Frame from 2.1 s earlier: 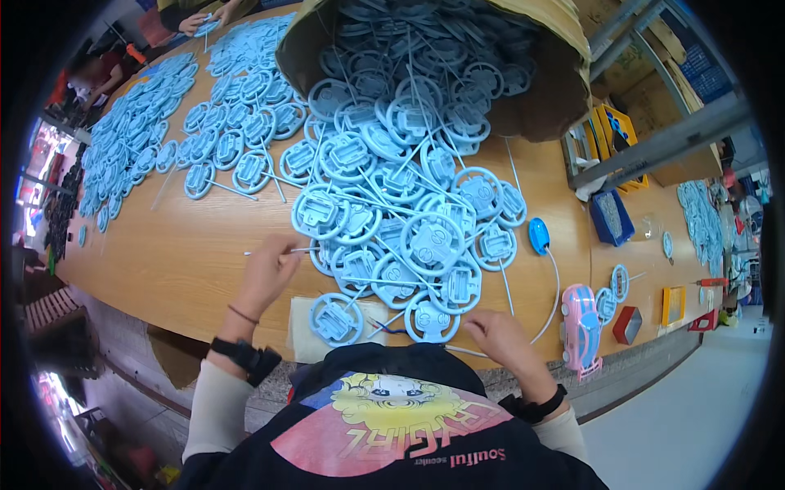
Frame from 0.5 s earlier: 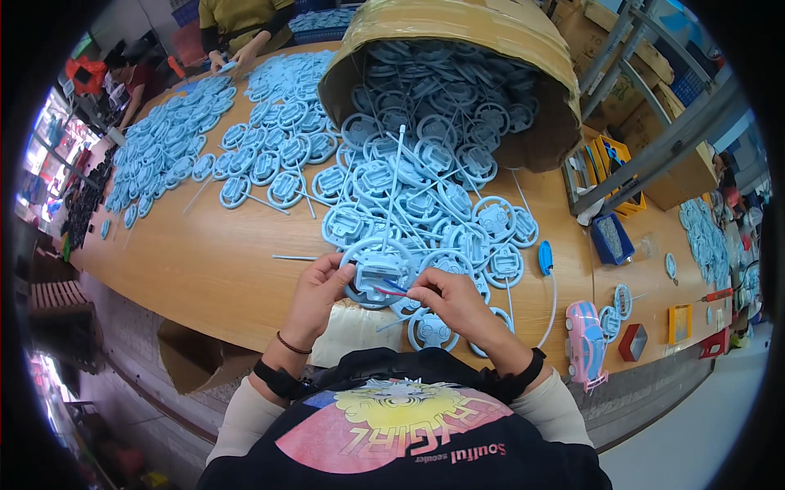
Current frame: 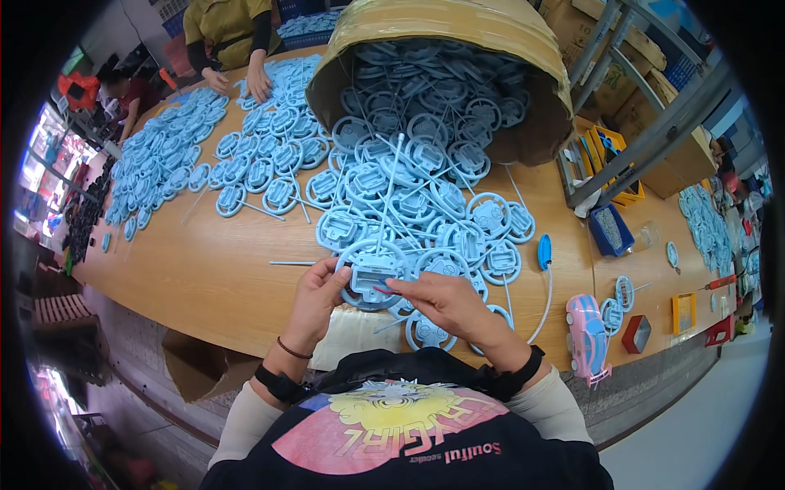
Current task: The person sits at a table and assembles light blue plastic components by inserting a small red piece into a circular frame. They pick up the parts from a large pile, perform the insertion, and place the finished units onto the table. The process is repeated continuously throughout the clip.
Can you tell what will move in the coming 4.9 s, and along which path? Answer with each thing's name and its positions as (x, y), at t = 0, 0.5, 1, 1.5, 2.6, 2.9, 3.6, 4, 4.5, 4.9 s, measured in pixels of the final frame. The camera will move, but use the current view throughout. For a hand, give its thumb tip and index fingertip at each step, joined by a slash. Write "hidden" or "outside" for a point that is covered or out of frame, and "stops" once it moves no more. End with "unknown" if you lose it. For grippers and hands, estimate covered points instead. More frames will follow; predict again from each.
red and blue wire probe: (385, 288) (388, 291) (374, 290) (371, 293) (562, 238) (510, 252) (433, 211) (392, 273) (385, 275) (378, 283)
light blue toy steering wheel: (493, 327) (493, 327) (493, 327) (493, 327) (489, 336) (491, 302) (393, 225) (373, 250) (383, 259) (373, 276)
left hand: (346, 270)/(351, 263) (355, 273)/(361, 264) (342, 272)/(350, 266) (338, 268)/(361, 265) (465, 352)/(505, 326) (456, 322)/(507, 284) (362, 235)/(375, 220) (348, 251)/(359, 237) (353, 262)/(365, 253) (343, 266)/(358, 260)
right hand: (409, 303)/(390, 283) (412, 305)/(391, 285) (409, 305)/(381, 290) (393, 310)/(376, 295) (558, 259)/(567, 226) (515, 269)/(517, 242) (446, 237)/(439, 208) (422, 282)/(398, 267) (408, 284)/(391, 272) (404, 293)/(381, 282)

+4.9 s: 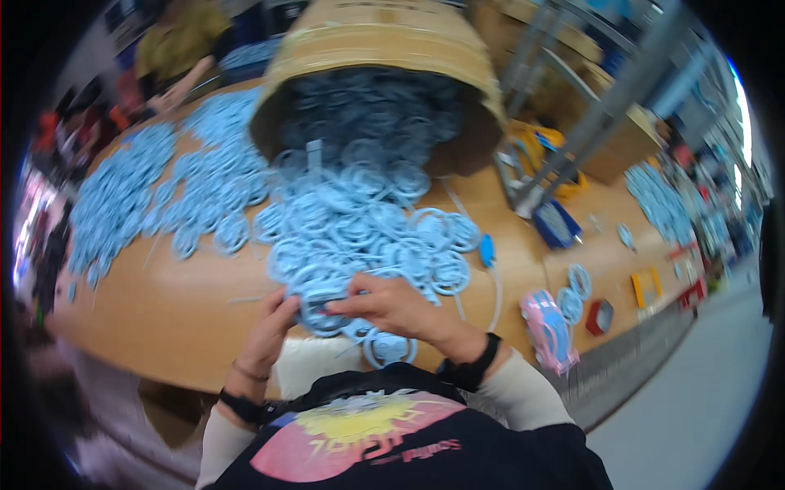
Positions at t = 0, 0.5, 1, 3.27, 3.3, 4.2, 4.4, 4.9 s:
red and blue wire probe: (328, 309) (323, 322) (368, 284) (329, 337) (331, 334) (347, 322) (333, 321) (328, 319)
light blue toy steering wheel: (292, 260) (292, 260) (290, 262) (286, 313) (266, 298) hidden hidden hidden
light blue toy steering wheel: (271, 223) (271, 223) (271, 223) (271, 223) (271, 223) (264, 238) (254, 262) (301, 303)
left hand: (294, 297)/(307, 289) (287, 301)/(309, 296) (290, 274)/(286, 245) (256, 296)/(273, 293) (243, 286)/(259, 284) (274, 240)/(273, 217) (255, 254)/(251, 254) (283, 307)/(289, 286)
right hand: (354, 315)/(330, 307) (337, 331)/(324, 322) (389, 294)/(373, 281) (352, 344)/(332, 333) (357, 343)/(336, 333) (385, 334)/(355, 315) (371, 332)/(338, 315) (375, 325)/(332, 316)

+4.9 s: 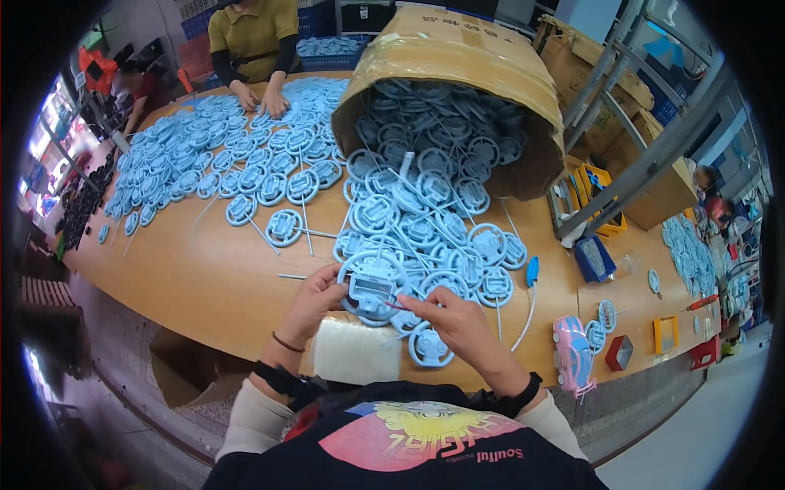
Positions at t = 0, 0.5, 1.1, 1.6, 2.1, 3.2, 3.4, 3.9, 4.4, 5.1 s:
red and blue wire probe: (395, 303) (425, 301) (376, 299) (386, 304) (397, 304) (411, 293) (385, 290) (391, 286) (375, 298) (424, 280)
light blue toy steering wheel: (372, 283) (421, 290) (374, 287) (295, 230) hidden hidden hidden hidden hidden hidden
light blue toy steering wheel: (374, 216) (374, 216) (374, 216) (374, 216) (376, 215) (390, 273) (376, 261) (394, 274) (380, 288) hidden
left hand: (348, 286)/(356, 267) (396, 286)/(404, 274) (356, 270)/(377, 273) (274, 220)/(295, 217) (388, 210)/(380, 195) (373, 272)/(382, 267) (355, 262)/(366, 252) (369, 268)/(380, 260) (350, 269)/(373, 272) (338, 211)/(337, 197)
right hand: (435, 317)/(403, 299) (448, 317)/(435, 299) (400, 316)/(383, 296) (397, 318)/(386, 300) (413, 318)/(402, 298) (427, 305)/(413, 286) (412, 302)/(395, 284) (415, 301)/(398, 284) (397, 311)/(378, 293) (449, 296)/(435, 278)

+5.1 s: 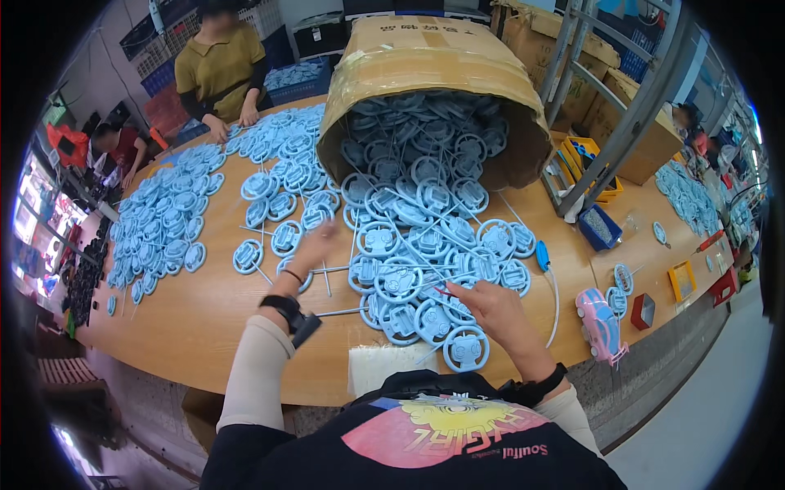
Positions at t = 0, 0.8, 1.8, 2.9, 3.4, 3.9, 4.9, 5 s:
red and blue wire probe: (443, 290) (454, 282) (401, 296) (394, 320) (395, 333) (418, 312) (415, 289) (416, 304)
light blue toy steering wheel: (372, 272) (372, 259) (392, 285) (388, 313) (353, 319) hidden hidden hidden
light blue toy steering wheel: hidden hidden hidden (367, 273) (367, 273) (368, 274) (404, 305) (401, 297)
left hand: (342, 240)/(337, 226) (357, 246)/(371, 251) (368, 271)/(394, 273) (367, 303)/(387, 303) (329, 302)/(341, 301) (365, 266)/(343, 266) (378, 290)/(390, 288) (373, 285)/(385, 283)
right hand: (471, 300)/(454, 287) (473, 294)/(465, 276) (434, 300)/(409, 293) (409, 325)/(396, 318) (409, 338)/(397, 330) (435, 320)/(424, 307) (437, 300)/(424, 285) (440, 312)/(424, 300)

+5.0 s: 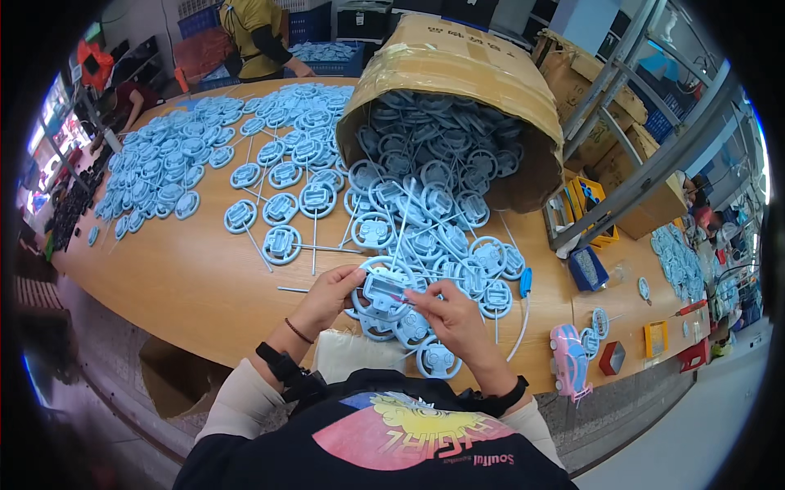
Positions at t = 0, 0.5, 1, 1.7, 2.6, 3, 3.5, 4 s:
red and blue wire probe: (400, 298) (394, 305) (372, 315) (412, 300) (391, 294) (394, 299) (388, 308) (383, 296)
light blue toy steering wheel: (385, 289) (392, 296) (374, 305) hidden hidden hidden hidden hidden
light blue toy steering wheel: hidden hidden hidden (361, 295) (378, 283) (393, 285) (387, 296) (377, 286)
left hand: (360, 271)/(372, 272) (367, 282)/(380, 285) (350, 296)/(366, 293) (365, 296)/(358, 282) (356, 273)/(365, 268) (368, 277)/(378, 274) (362, 279)/(383, 284) (354, 267)/(370, 267)
right hand: (422, 311)/(409, 296) (412, 315)/(397, 305) (386, 329)/(377, 316) (425, 313)/(420, 294) (411, 311)/(401, 294) (413, 310)/(403, 297) (401, 322)/(393, 307) (398, 308)/(389, 297)

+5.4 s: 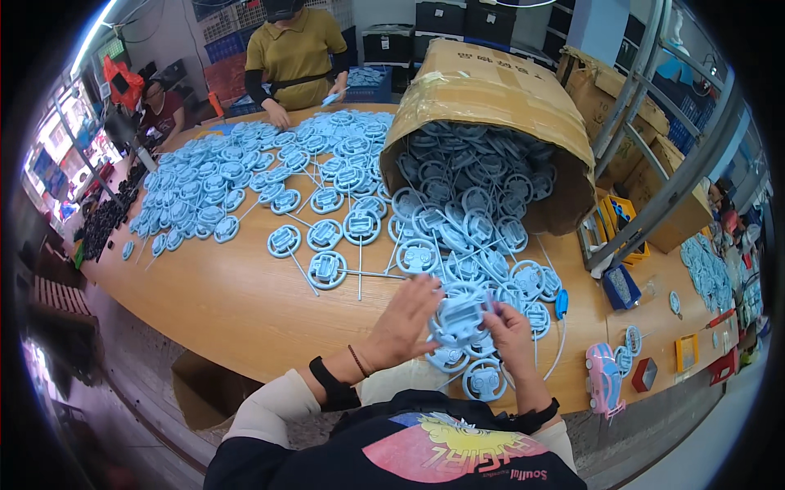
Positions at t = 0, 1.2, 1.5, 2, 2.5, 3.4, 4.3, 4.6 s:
red and blue wire probe: (488, 303) (438, 328) (436, 327) (432, 331) (423, 338) (505, 307) (477, 321) (462, 318)
light blue toy steering wheel: (460, 315) (430, 310) (434, 316) (423, 316) (414, 328) hidden hidden hidden
light blue toy steering wheel: hidden hidden hidden (492, 331) (492, 331) (482, 330) (420, 310) (406, 317)
left hand: (436, 345)/(444, 292) (406, 299)/(414, 293) (412, 303)/(420, 298) (402, 305)/(410, 302) (398, 305)/(420, 315) (475, 354)/(478, 322) (443, 337)/(449, 327) (425, 328)/(427, 317)
right hand: (485, 315)/(482, 309) (464, 339)/(449, 327) (454, 340)/(444, 328) (451, 340)/(438, 330) (436, 350)/(429, 342) (514, 325)/(515, 309) (490, 333)/(487, 316) (475, 329)/(470, 313)

